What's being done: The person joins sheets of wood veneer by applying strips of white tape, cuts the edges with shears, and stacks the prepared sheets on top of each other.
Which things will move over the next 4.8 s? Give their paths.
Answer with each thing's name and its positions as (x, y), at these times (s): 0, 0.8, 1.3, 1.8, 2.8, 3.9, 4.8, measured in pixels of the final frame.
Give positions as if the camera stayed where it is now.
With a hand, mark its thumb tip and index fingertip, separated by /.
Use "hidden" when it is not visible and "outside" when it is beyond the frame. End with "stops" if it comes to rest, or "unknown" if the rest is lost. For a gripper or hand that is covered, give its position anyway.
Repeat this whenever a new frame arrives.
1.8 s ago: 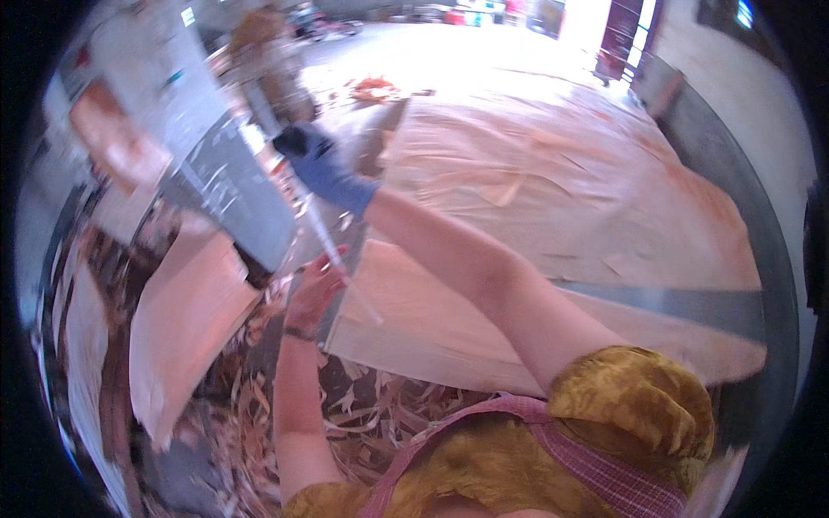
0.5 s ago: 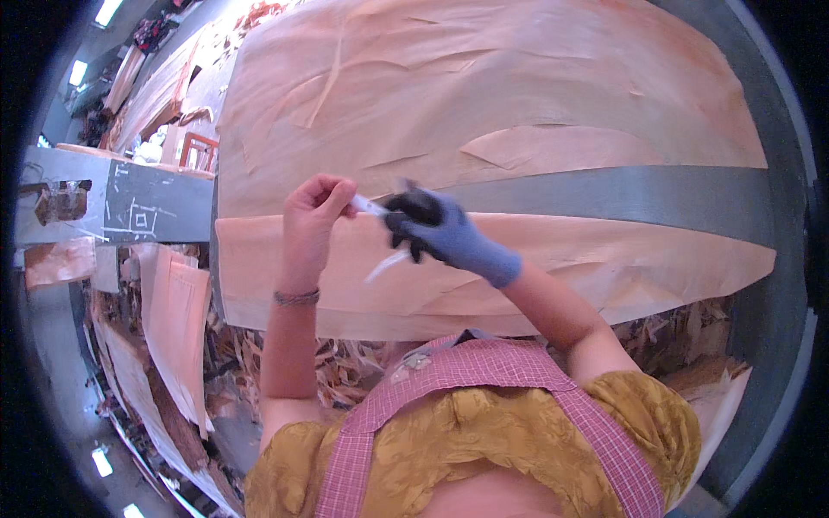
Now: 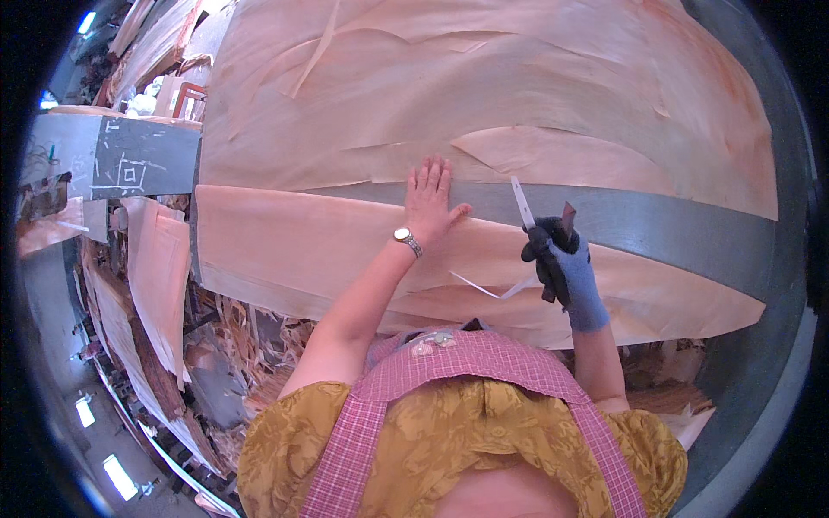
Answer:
white perforated tape strip: (531, 240) (481, 209) (518, 200) (544, 199) (648, 212) (561, 196) (498, 161)
small metal cutting blade: (567, 223) (487, 155) (535, 165) (567, 155) (681, 187) (525, 153) (526, 150)
right hand: (536, 229)/(530, 232) (471, 159)/(465, 165) (524, 165)/(525, 165) (556, 159)/(554, 162) (672, 181)/(670, 190) (523, 173)/(520, 171) (516, 166)/(513, 163)

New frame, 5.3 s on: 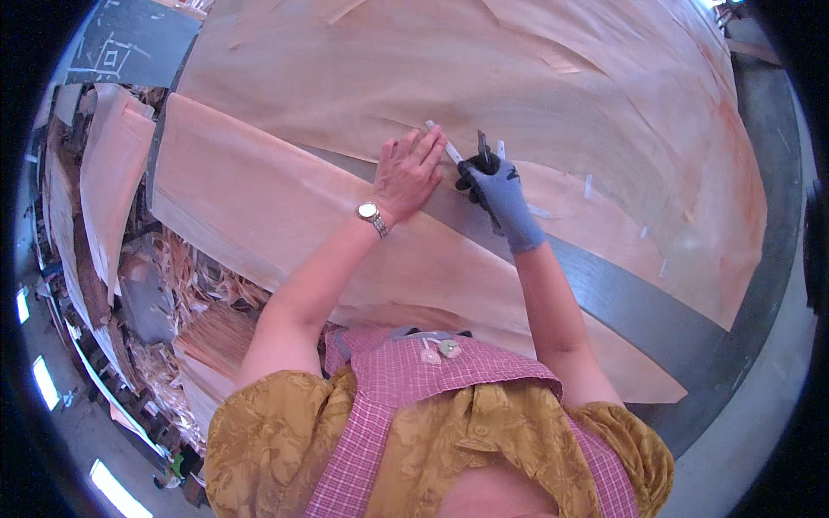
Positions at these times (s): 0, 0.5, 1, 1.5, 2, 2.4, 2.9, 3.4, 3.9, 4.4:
white perforated tape strip: (456, 155) (472, 152) (526, 207) (525, 207) hidden hidden hidden hidden hidden hidden
small metal cutting blade: (483, 149) (498, 142) (538, 166) (573, 221) (615, 205) (570, 249) (580, 237) (589, 238) (599, 221) (623, 334)
wide cracked veneer sheet: (505, 91) (505, 91) (505, 91) (505, 91) (536, 111) (546, 109) (560, 100) (573, 97) stops
narrow veneer offcut strip: hidden hidden hidden hidden hidden hidden hidden hidden (626, 236) (621, 300)
left hand: (435, 167)/(444, 139) (462, 169)/(472, 144) (466, 175)/(470, 146) (468, 207)/(496, 166) (520, 174)/(517, 169) (526, 168)/(515, 161) (528, 206)/(549, 173) (576, 194)/(573, 189) (581, 194)/(575, 188) (537, 229)/(568, 197)
right hand: (462, 164)/(465, 168) (481, 154)/(480, 153) (518, 182)/(543, 173) (562, 235)/(575, 219) (598, 218)/(608, 207) (575, 232)/(571, 221) (606, 219)/(596, 214) (585, 238)/(599, 228) (599, 229)/(604, 217) (623, 344)/(625, 337)

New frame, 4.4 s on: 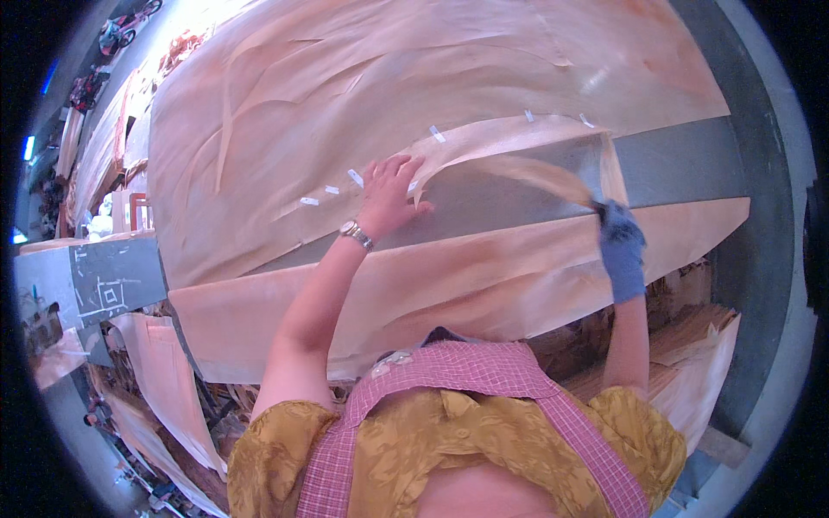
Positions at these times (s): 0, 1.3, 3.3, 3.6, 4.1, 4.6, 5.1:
small metal cutting blade: (601, 210) (408, 491) hidden hidden hidden hidden hidden
wide cracked veneer sheet: (408, 84) (309, 67) stops
long folded veneer sheet: (453, 285) (453, 285) (453, 285) (237, 334) (189, 357) (216, 313) (226, 301)
long thin wooden stick: hidden outside (190, 372) (147, 287) (184, 292) (158, 284) (157, 282)
left hand: (425, 199)/(421, 159) (255, 329)/(252, 316) (202, 384)/(200, 368) (217, 357)/(221, 340) (175, 331)/(173, 320) (160, 219)/(168, 219) (174, 194)/(180, 195)
right hand: (609, 217)/(606, 210) (406, 489)/(411, 490) (195, 375)/(202, 373) (172, 341)/(179, 340) (177, 320)/(182, 324) (163, 268)/(162, 265) (163, 265)/(168, 271)

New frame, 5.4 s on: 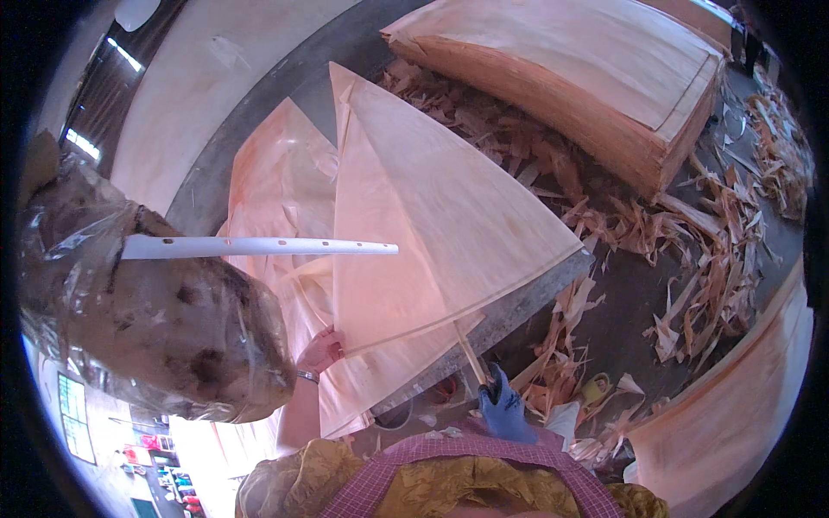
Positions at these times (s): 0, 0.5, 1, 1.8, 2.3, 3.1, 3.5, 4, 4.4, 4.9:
small metal cutting blade: hidden hidden hidden (638, 189) (670, 182) hidden hidden hidden hidden (691, 230)
long folded veneer sheet: (421, 214) (420, 198) (435, 183) (507, 146) (543, 124) (559, 130) (556, 134) (559, 137) (565, 148) (604, 164)
long thin wooden stick: (469, 352) (488, 308) (537, 298) hidden hidden hidden hidden hidden hidden hidden
left hand: (341, 333)/(347, 326) (339, 326)/(342, 318) (382, 325)/(384, 323) (479, 264)/(476, 270) (558, 253)/(558, 257) (565, 250)/(565, 253) (575, 242)/(575, 247) (581, 228)/(582, 233) (595, 255)/(596, 257) (622, 264)/(623, 266)
right hand: (483, 388)/(496, 366) (489, 309)/(502, 289) (547, 309)/(555, 297) (624, 194)/(627, 204) (661, 189)/(662, 196) (670, 200)/(671, 206) (665, 215)/(668, 224) (663, 214)/(664, 222) (665, 211)/(669, 220) (684, 237)/(688, 244)

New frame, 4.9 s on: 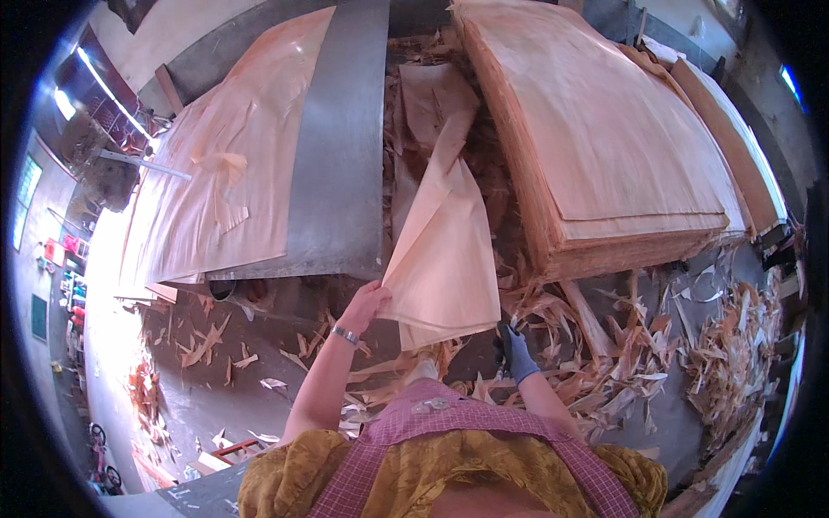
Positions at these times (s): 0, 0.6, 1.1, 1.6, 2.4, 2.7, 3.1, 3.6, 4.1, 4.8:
small metal cutting blade: (513, 324) (490, 365) hidden hidden hidden hidden hidden hidden hidden hidden
long folded veneer sheet: (440, 207) (470, 210) (468, 216) (460, 217) (455, 225) (450, 213) (447, 212) (447, 215) (458, 215) (482, 226)
long thin wooden stick: hidden (474, 307) (463, 238) (481, 228) (473, 208) (466, 207) (501, 222) (520, 259) (504, 253) (486, 284)
left hand: (389, 290)/(391, 292) (519, 236)/(511, 241) (508, 265)/(500, 264) (490, 266)/(492, 265) (476, 272)/(473, 280) (475, 267)/(475, 276) (438, 287)/(438, 293) (408, 291)/(408, 294) (414, 283)/(417, 284) (453, 287)/(449, 292)
right hand: (499, 322)/(500, 331) (481, 365)/(484, 369) (501, 397)/(507, 404) (494, 379)/(500, 378) (484, 303)/(492, 293) (480, 316)/(490, 309) (519, 358)/(526, 351) (528, 370)/(534, 364) (506, 375)/(511, 371) (487, 383)/(492, 377)

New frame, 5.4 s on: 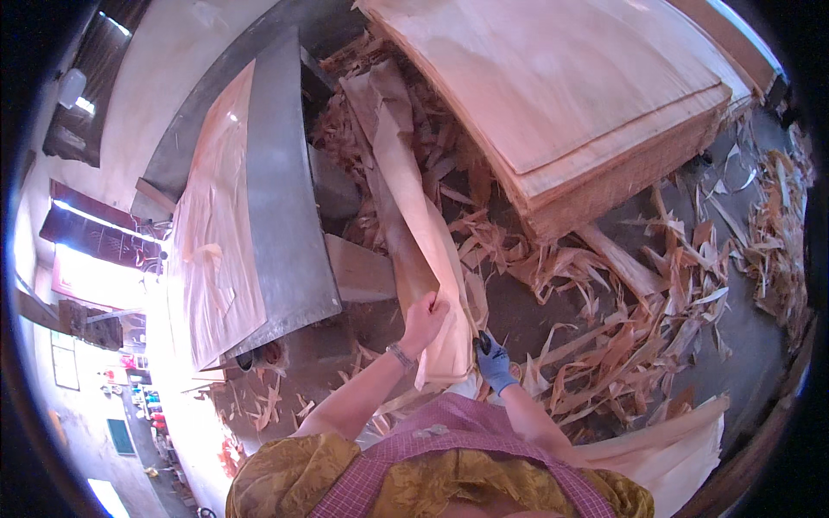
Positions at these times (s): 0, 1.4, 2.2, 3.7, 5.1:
long folded veneer sheet: (417, 227) (559, 6) outside (542, 18) (553, 29)
left hand: (445, 303)/(434, 311) (696, 12)/(689, 16) outside (508, 126)/(508, 134) (534, 155)/(535, 160)
right hand: (476, 343)/(480, 335) (700, 88)/(691, 78) (702, 52)/(696, 48) (682, 78)/(684, 77) (690, 76)/(691, 74)

